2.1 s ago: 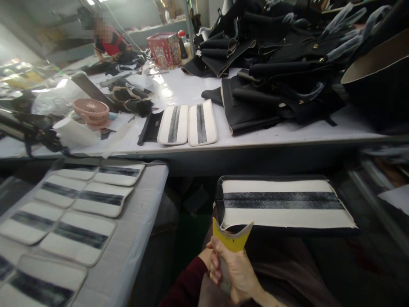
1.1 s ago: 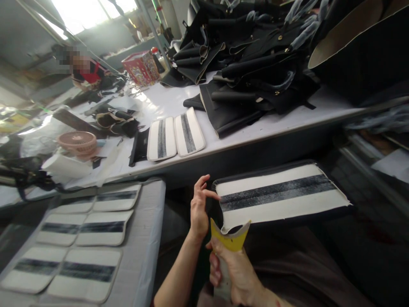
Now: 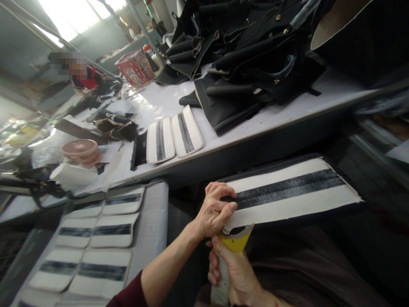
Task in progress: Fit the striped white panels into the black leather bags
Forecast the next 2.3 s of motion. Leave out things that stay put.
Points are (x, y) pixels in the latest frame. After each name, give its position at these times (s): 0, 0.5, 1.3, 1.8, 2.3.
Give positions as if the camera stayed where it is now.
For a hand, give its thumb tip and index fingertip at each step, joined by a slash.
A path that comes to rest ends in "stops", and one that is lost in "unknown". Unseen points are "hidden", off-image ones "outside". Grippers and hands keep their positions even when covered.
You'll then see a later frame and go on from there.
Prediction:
yellow notched scraper tool: (233, 246) (235, 243) (240, 240) (245, 241) (248, 244)
left hand: (236, 205)/(229, 220) (237, 202)/(231, 218) (236, 199)/(235, 214) (237, 199)/(237, 215) (248, 203)/(237, 178)
right hand: (215, 236)/(209, 245) (218, 233)/(212, 246) (224, 233)/(217, 248) (227, 235)/(223, 253) (229, 240)/(226, 254)

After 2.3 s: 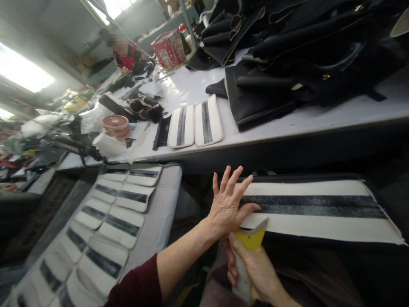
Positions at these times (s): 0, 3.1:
yellow notched scraper tool: (249, 244) (235, 218)
black leather bag with striped white panel: (313, 209) (285, 212)
left hand: (258, 207)/(252, 180) (220, 224)/(219, 206)
right hand: (232, 234)/(226, 246) (240, 224)/(251, 227)

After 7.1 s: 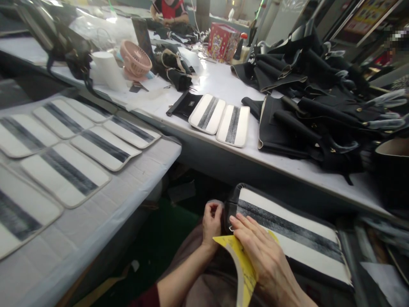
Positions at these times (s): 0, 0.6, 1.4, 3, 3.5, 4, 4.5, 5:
yellow notched scraper tool: (244, 263) (250, 266) (243, 268) (239, 242) (237, 239) (297, 257) (237, 265) (238, 255)
black leather bag with striped white panel: (289, 232) (291, 233) (297, 232) (264, 218) (293, 237) (291, 231) (296, 236) (304, 234)
left hand: (221, 204)/(221, 207) (228, 225)/(224, 217) (228, 224)/(225, 217) (228, 226)/(228, 224) (231, 229)/(229, 227) (231, 230)/(231, 225) (234, 225)/(231, 222) (245, 205)/(242, 200)
right hand: (244, 247)/(232, 229) (250, 254)/(239, 235) (247, 252)/(236, 237) (241, 238)/(234, 222) (242, 236)/(235, 222) (266, 235)/(260, 220) (228, 255)/(215, 261) (230, 238)/(219, 246)

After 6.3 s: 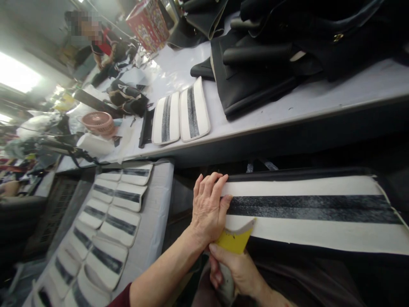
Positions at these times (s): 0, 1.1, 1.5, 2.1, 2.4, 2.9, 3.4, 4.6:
yellow notched scraper tool: (232, 245) (399, 257) (403, 203) (305, 114) (290, 101) (312, 103) stops
black leather bag with striped white panel: (307, 210) (270, 221) (279, 217) (274, 229) (272, 229) (275, 226) (285, 218) (270, 212)
left hand: (228, 195)/(228, 178) (211, 242)/(202, 208) (214, 241)/(204, 205) (199, 233)/(203, 208) (208, 244)/(202, 211) (210, 240)/(203, 206) (203, 187)/(210, 177) (217, 178)/(222, 175)
right hand: (211, 243)/(215, 270) (343, 257)/(336, 246) (339, 206)/(333, 188) unknown

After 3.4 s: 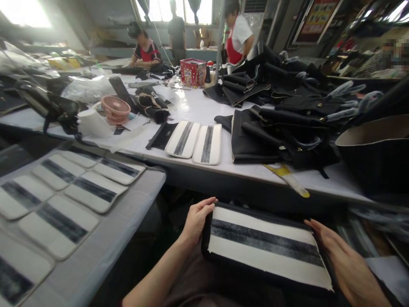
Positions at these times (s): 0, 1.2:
black leather bag with striped white panel: (267, 246) (255, 241)
left hand: (214, 205)/(217, 199) (222, 202)/(221, 202)
right hand: (322, 232)/(311, 223) (308, 219)/(293, 217)

